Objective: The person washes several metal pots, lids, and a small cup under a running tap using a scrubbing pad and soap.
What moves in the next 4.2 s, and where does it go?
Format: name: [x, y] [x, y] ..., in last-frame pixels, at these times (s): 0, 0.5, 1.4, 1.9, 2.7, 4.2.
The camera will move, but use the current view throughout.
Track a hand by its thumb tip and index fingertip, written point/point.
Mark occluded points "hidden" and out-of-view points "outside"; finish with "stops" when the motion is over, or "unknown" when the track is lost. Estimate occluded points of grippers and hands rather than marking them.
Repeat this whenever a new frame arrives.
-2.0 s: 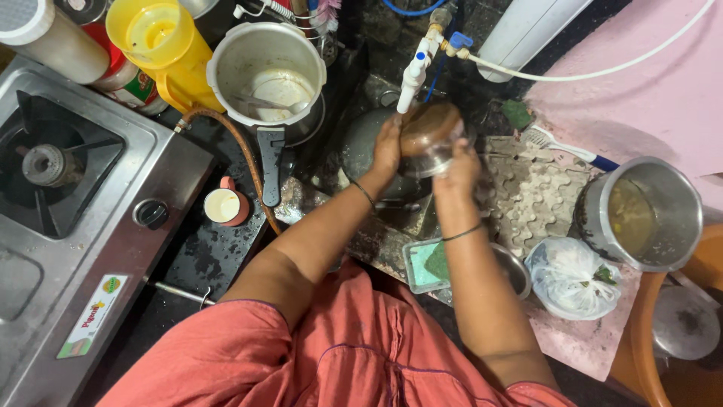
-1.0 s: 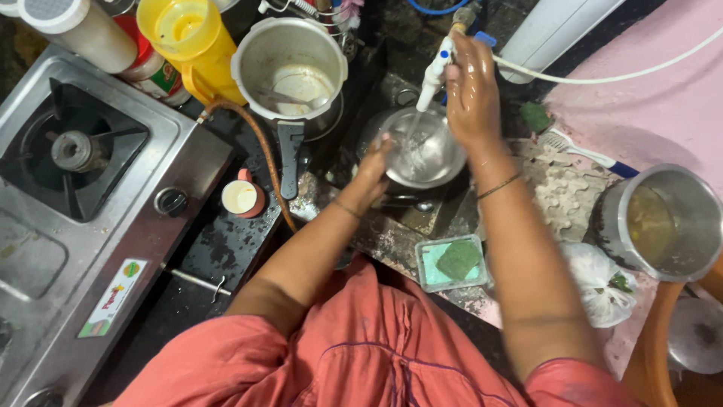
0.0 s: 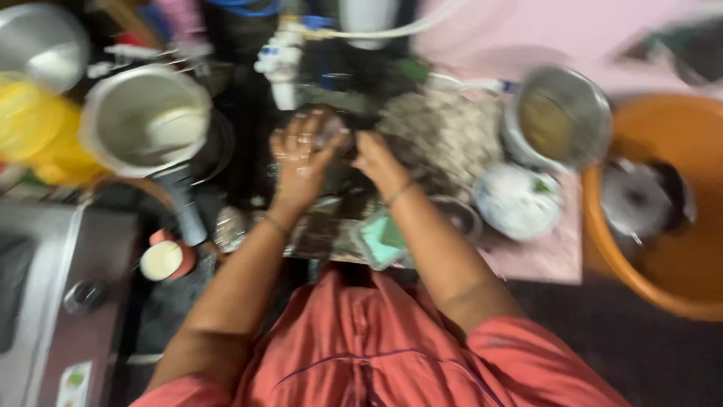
copper-bottomed steel pot: [322, 133] [497, 140] outside [702, 281] [720, 284] hidden
small copper-bottomed steel bowl: [455, 220] [455, 220] [455, 220] [455, 220] [455, 220] [320, 110]
left hand: [320, 151]/[344, 131] [469, 182]/[514, 171] [630, 241]/[680, 215] [617, 239]/[645, 217] [439, 189]/[444, 173] [305, 119]/[302, 104]
right hand: [350, 125]/[341, 128] [513, 170]/[511, 172] outside [673, 266]/[669, 279] [622, 203]/[629, 186] [319, 151]/[312, 146]

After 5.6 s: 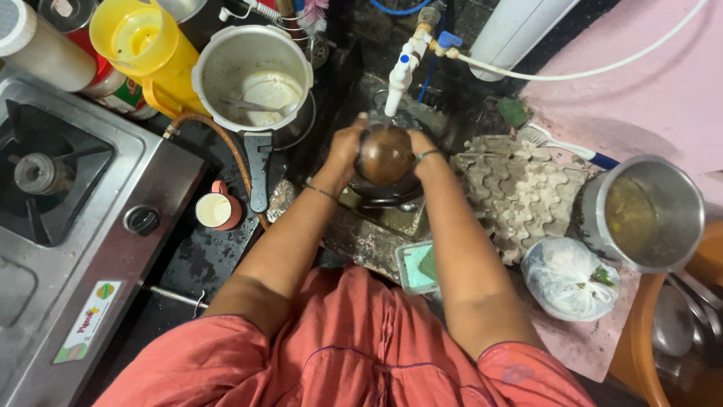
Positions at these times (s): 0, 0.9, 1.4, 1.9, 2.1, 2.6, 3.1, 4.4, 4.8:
small copper-bottomed steel bowl: [385, 154] [404, 148] [399, 145] [390, 142] [398, 158] [365, 167] [423, 170] outside outside
white tap handle with blue dot: [406, 59] [406, 59] [406, 59] [406, 59] [403, 63] [393, 78] [402, 71] stops
left hand: [362, 123]/[371, 137] [388, 129]/[394, 128] [372, 125]/[379, 120] [369, 65]/[378, 73] [406, 41]/[406, 50] [422, 73]/[410, 55] [345, 121]/[330, 100] [647, 233]/[671, 223] [644, 247]/[672, 235]
right hand: [399, 133]/[391, 138] [381, 148]/[377, 147] [384, 171]/[386, 160] [391, 178]/[385, 176] [389, 182]/[382, 180] [379, 169]/[378, 155] [458, 171]/[453, 160] [722, 361]/[721, 361] outside

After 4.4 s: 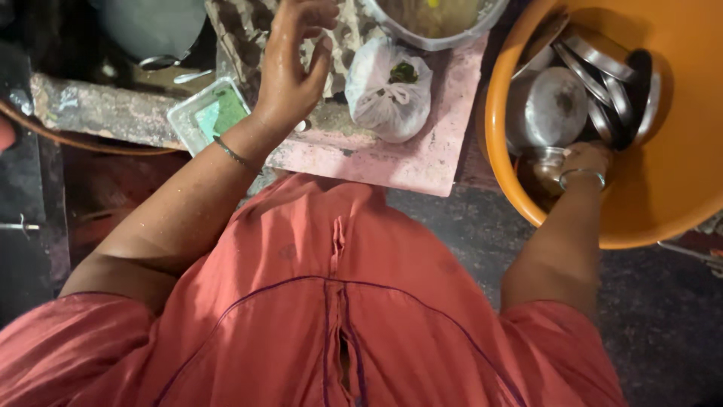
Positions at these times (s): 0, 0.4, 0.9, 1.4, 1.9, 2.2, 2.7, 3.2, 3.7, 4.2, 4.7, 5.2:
small copper-bottomed steel bowl: [574, 165] [536, 161] [536, 161] [536, 161] [536, 161] [536, 161] [536, 161] [536, 161] [536, 161] [536, 161] hidden hidden
left hand: [325, 42]/[329, 14] [311, 65]/[321, 35] outside [69, 287]/[78, 286] [184, 293]/[188, 302] [141, 264]/[149, 267] outside outside outside/[14, 61] [59, 68]/[79, 55] [111, 65]/[126, 59] [111, 70]/[126, 64]
right hand: [564, 149]/[565, 148] [585, 147]/[602, 139] [463, 135]/[458, 124] [289, 72]/[294, 61] [202, 56]/[205, 50] [224, 70]/[229, 66] outside outside outside outside [203, 6]/outside outside

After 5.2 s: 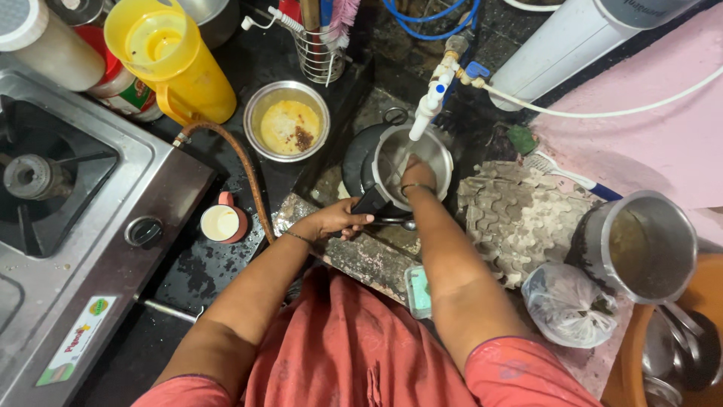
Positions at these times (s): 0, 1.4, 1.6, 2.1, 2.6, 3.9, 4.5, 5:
pressure cooker with black handle: [412, 166] [413, 173] [413, 172] [410, 168] [421, 178] [396, 160] [414, 223] [414, 223]
steel spoon: hidden hidden hidden hidden hidden [395, 180] [419, 191] [411, 208]
left hand: [371, 219]/[370, 212] [375, 222]/[373, 218] [375, 223]/[372, 220] [375, 222]/[375, 218] [375, 223]/[375, 220] [362, 195]/[346, 182] [393, 161]/[397, 157] [395, 174]/[404, 171]
right hand: [409, 170]/[409, 168] [401, 183]/[400, 179] [397, 178]/[396, 179] [394, 168]/[392, 157] [398, 164]/[399, 158] [399, 156]/[394, 154] [458, 188]/[462, 182] [438, 143]/[439, 124]

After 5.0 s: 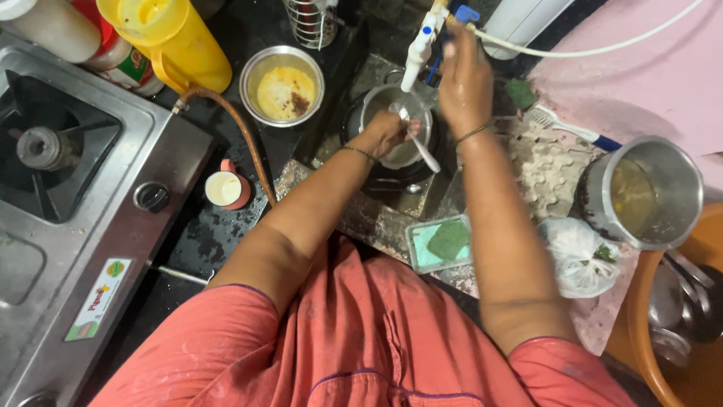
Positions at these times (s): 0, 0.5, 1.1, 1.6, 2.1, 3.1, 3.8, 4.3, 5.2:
steel spoon: [419, 142] [401, 120] [401, 153] [404, 167] [446, 170] [437, 139] [434, 139] [432, 140] [438, 117]
green scrubbing pad: [448, 240] [448, 240] [426, 235] [428, 222] [468, 164] [457, 121] [421, 138] [440, 114] [447, 125]
left hand: [405, 121]/[413, 117] [403, 124]/[406, 124] [415, 138]/[419, 140] [409, 163]/[415, 158] [432, 178]/[437, 175] [424, 149]/[426, 158] [422, 151]/[418, 149] [425, 141]/[426, 144] [427, 135]/[418, 139]

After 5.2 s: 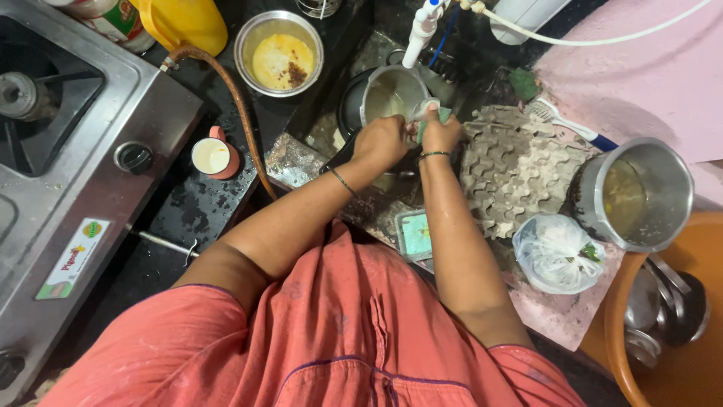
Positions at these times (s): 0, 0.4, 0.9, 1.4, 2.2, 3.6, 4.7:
steel spoon: [420, 115] [409, 152] [389, 134] [394, 144] [492, 170] [482, 184] [482, 184]
green scrubbing pad: [435, 120] [430, 116] [419, 147] [416, 158] [524, 163] hidden hidden
small pink cup: [215, 156] [215, 156] [215, 156] [215, 156] [191, 137] [392, 121] [374, 114]
left hand: [409, 131]/[399, 134] [410, 132]/[398, 141] [376, 114]/[376, 117] [380, 133]/[381, 131] [247, 138]/[234, 117] [367, 111]/[381, 106] [386, 108]/[386, 98]
right hand: [428, 105]/[422, 116] [415, 121]/[414, 114] [404, 142]/[408, 146] [407, 156]/[412, 151] [517, 154]/[531, 155] [421, 103]/[411, 101] [381, 155]/[380, 126]

